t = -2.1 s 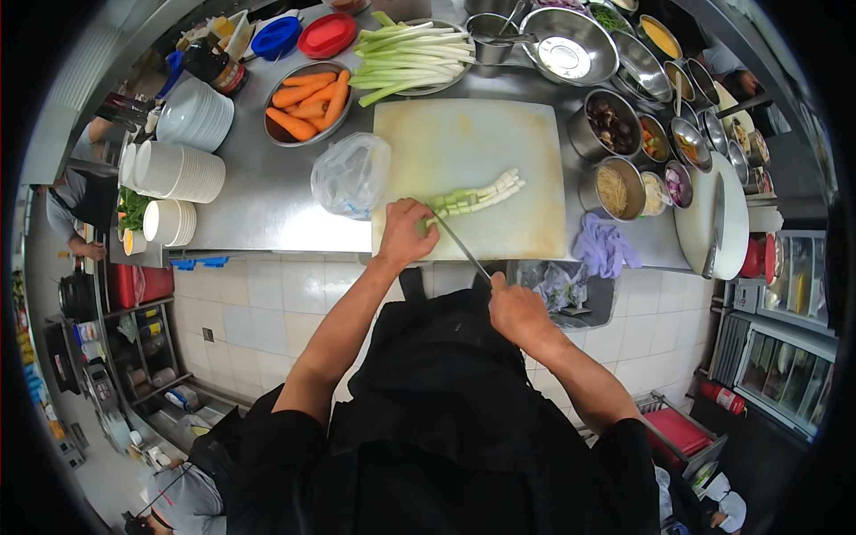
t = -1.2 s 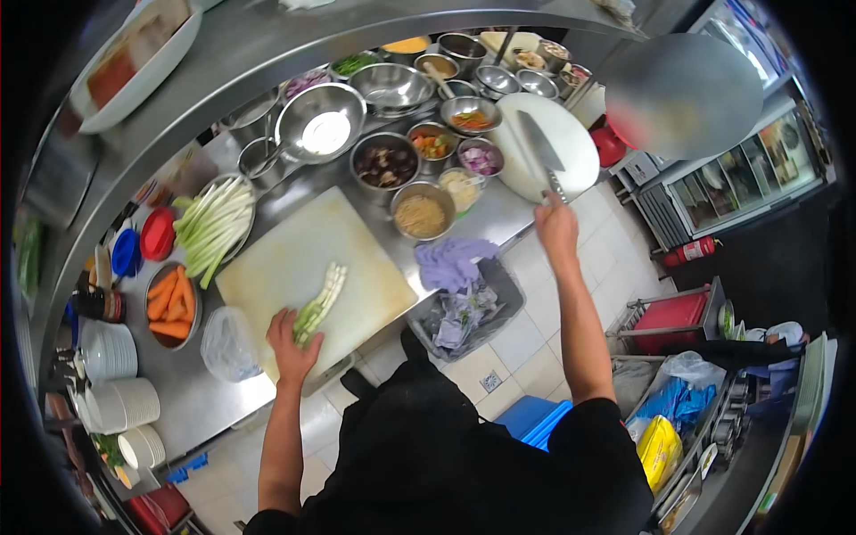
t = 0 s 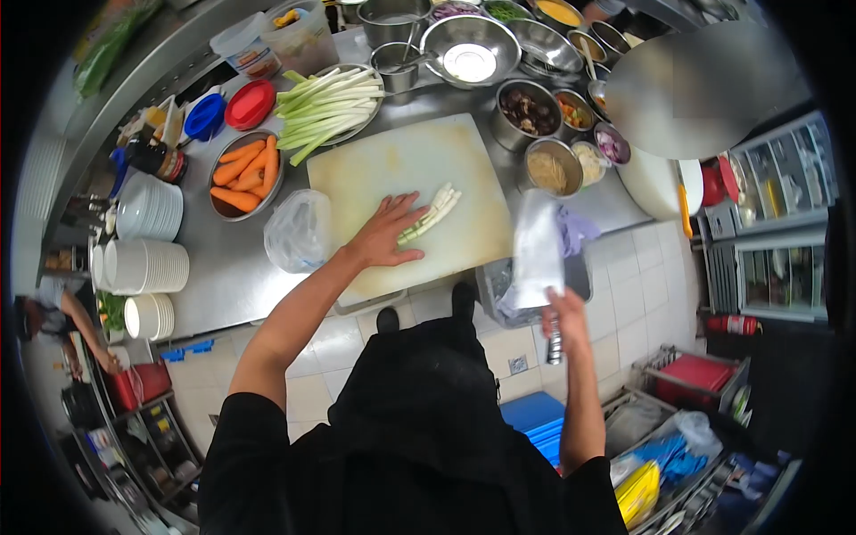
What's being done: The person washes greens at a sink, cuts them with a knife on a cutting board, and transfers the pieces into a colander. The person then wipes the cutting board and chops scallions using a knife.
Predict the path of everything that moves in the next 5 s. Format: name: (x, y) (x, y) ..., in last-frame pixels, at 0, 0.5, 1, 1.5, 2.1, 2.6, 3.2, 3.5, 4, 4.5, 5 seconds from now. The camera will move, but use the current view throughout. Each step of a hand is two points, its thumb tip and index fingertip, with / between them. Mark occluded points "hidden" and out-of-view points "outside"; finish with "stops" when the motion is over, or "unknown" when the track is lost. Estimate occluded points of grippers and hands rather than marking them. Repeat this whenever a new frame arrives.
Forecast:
broad steel-handled knife: (542, 267) (402, 301) (312, 287) (490, 252) (409, 291) (354, 267) (436, 241) (437, 242) (446, 241) (460, 237) (462, 232)
bunch of scallions: (428, 215) (422, 218) (304, 226) (297, 232) stops
left hand: (420, 254)/(425, 209) (414, 240)/(416, 218) (299, 213)/(297, 206) (426, 232)/(414, 196) (402, 232)/(393, 220) (291, 214)/(288, 209) (329, 131)/(328, 123) (323, 135)/(331, 111) (313, 148)/(338, 105) (323, 134)/(339, 108) (323, 133)/(332, 111)
right hand: (552, 289)/(551, 297) (406, 312)/(405, 319) (326, 299)/(331, 307) (502, 269)/(496, 281) (419, 299)/(422, 310) (379, 286)/(389, 292) (451, 273)/(459, 279) (453, 273)/(461, 278) (463, 271)/(470, 274) (480, 258)/(487, 267) (484, 251)/(489, 262)

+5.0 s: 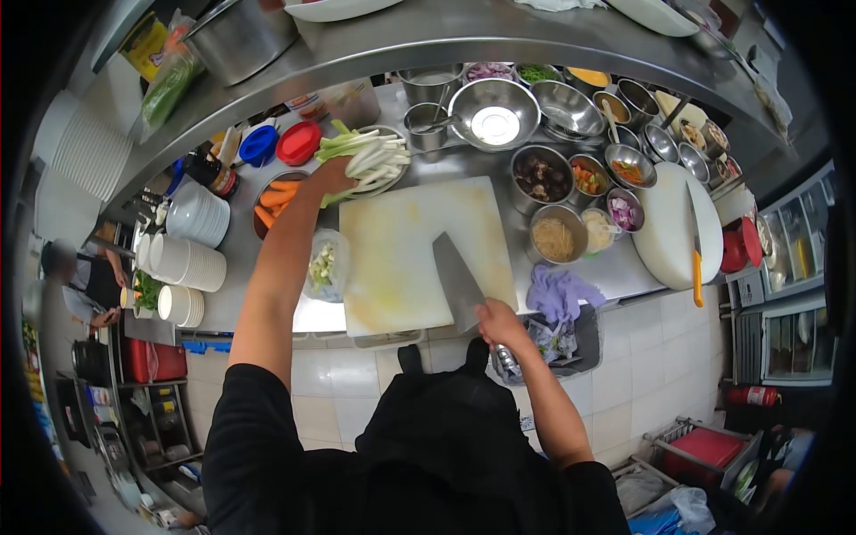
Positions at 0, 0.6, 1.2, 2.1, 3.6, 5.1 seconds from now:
broad steel-handled knife: (460, 288) (474, 277) (467, 278) (459, 282) (443, 284) (440, 275)
bunch of scallions: (354, 179) (408, 262) (404, 272) (402, 276) (397, 275) (406, 274)
left hand: (352, 184)/(361, 165) (409, 276)/(419, 245) (427, 291)/(419, 256) (425, 285)/(427, 260) stops
right hand: (477, 307)/(482, 318) (488, 300)/(492, 308) (480, 306)/(485, 309) (473, 312)/(480, 311) (462, 311)/(465, 301) (458, 303)/(463, 294)

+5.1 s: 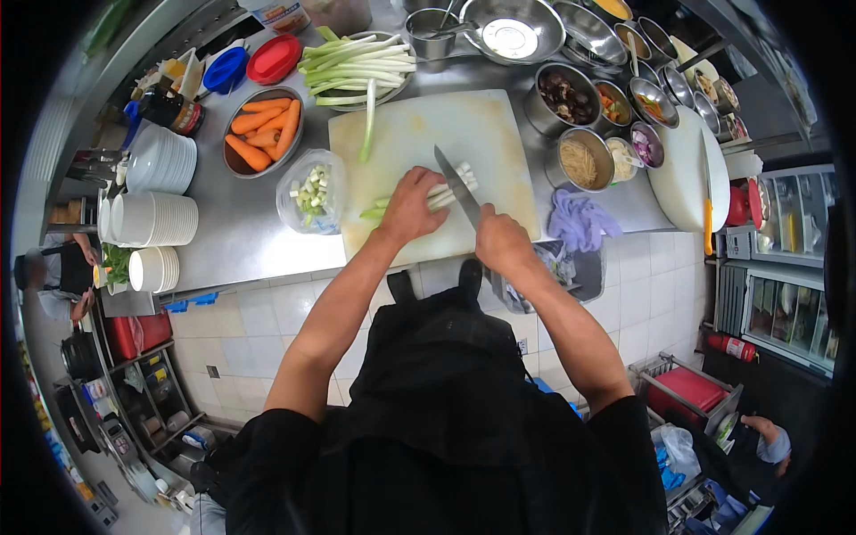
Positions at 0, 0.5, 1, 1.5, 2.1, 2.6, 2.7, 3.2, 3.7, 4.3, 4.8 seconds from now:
broad steel-handled knife: (464, 198) (452, 204) (444, 209) (438, 215) (444, 203) (431, 210) (434, 211) (427, 218) (421, 221) (416, 214) (405, 222)
left hand: (441, 205)/(442, 186) (436, 210)/(436, 195) (426, 214)/(427, 198) (417, 218)/(420, 201) (424, 216)/(423, 195) (418, 219)/(418, 204) (418, 221)/(416, 203) (410, 223)/(411, 209) (401, 229)/(401, 208) (395, 230)/(391, 212) (392, 232)/(388, 217)
right hand: (487, 230)/(490, 220) (474, 240)/(476, 227) (464, 240)/(465, 229) (463, 245)/(464, 236) (470, 235)/(474, 224) (454, 245)/(456, 235) (458, 244)/(458, 230) (449, 247)/(451, 239) (448, 252)/(450, 241) (443, 255)/(444, 240) (428, 258)/(430, 244)

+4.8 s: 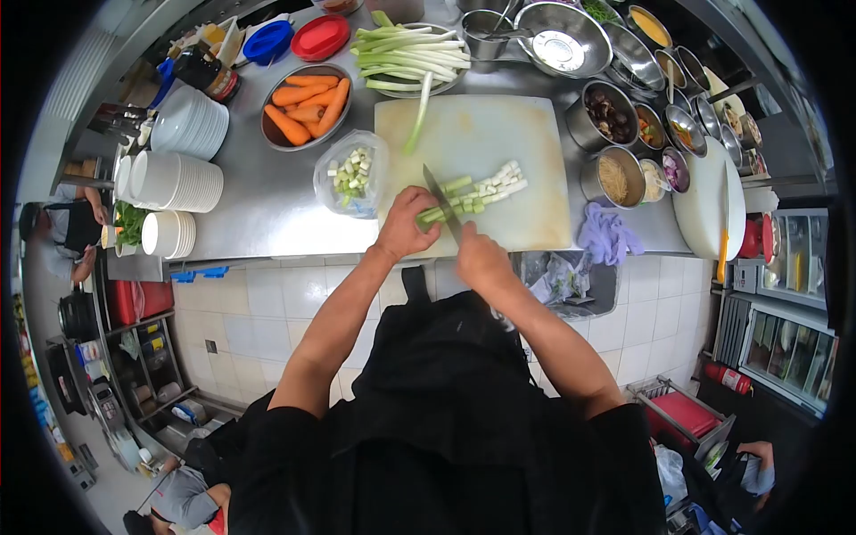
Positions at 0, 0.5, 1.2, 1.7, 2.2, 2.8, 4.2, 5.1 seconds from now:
broad steel-handled knife: (449, 214) (445, 216) (428, 225) (504, 270) (423, 271) (493, 244) (543, 229) (404, 220)
bunch of scallions: (471, 195) (464, 199) (461, 197) (479, 193) (419, 208) (343, 166) stops
left hand: (434, 223)/(433, 207) (415, 232)/(413, 217) (411, 229)/(408, 212) (457, 236)/(472, 194) (424, 209)/(415, 181) (405, 171)/(394, 154) (484, 180)/(483, 153) (355, 135)/(350, 130)
right hand: (468, 252)/(471, 239) (472, 256)/(476, 241) (454, 255)/(458, 247) (510, 284)/(506, 284) (425, 266)/(428, 268) (499, 258)/(498, 256) (548, 242)/(545, 243) (421, 235)/(430, 241)

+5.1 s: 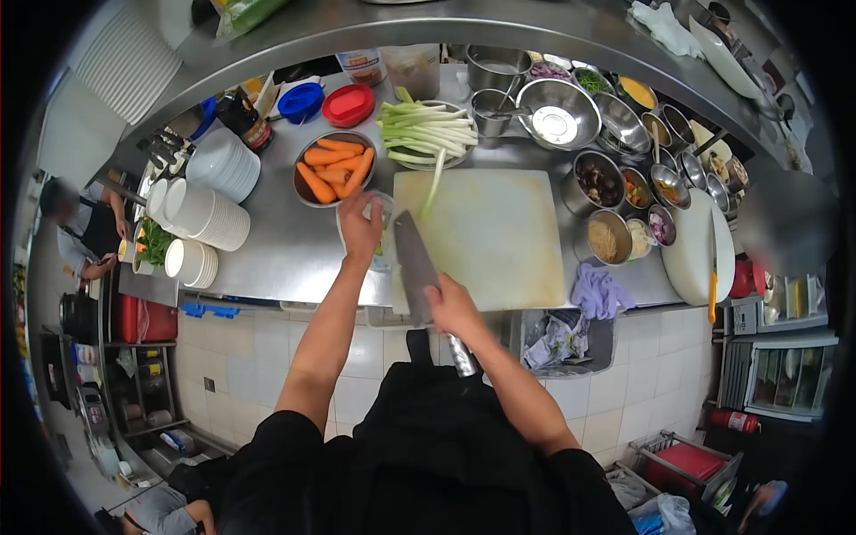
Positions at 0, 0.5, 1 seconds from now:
broad steel-handled knife: (417, 274) (508, 301) (511, 297)
single scallion stalk: (435, 183) (426, 162) hidden
left hand: (379, 200)/(374, 194) (436, 162)/(439, 151) (439, 133)/(443, 126)
right hand: (432, 287)/(439, 294) (512, 316)/(512, 317) (516, 315)/(516, 312)

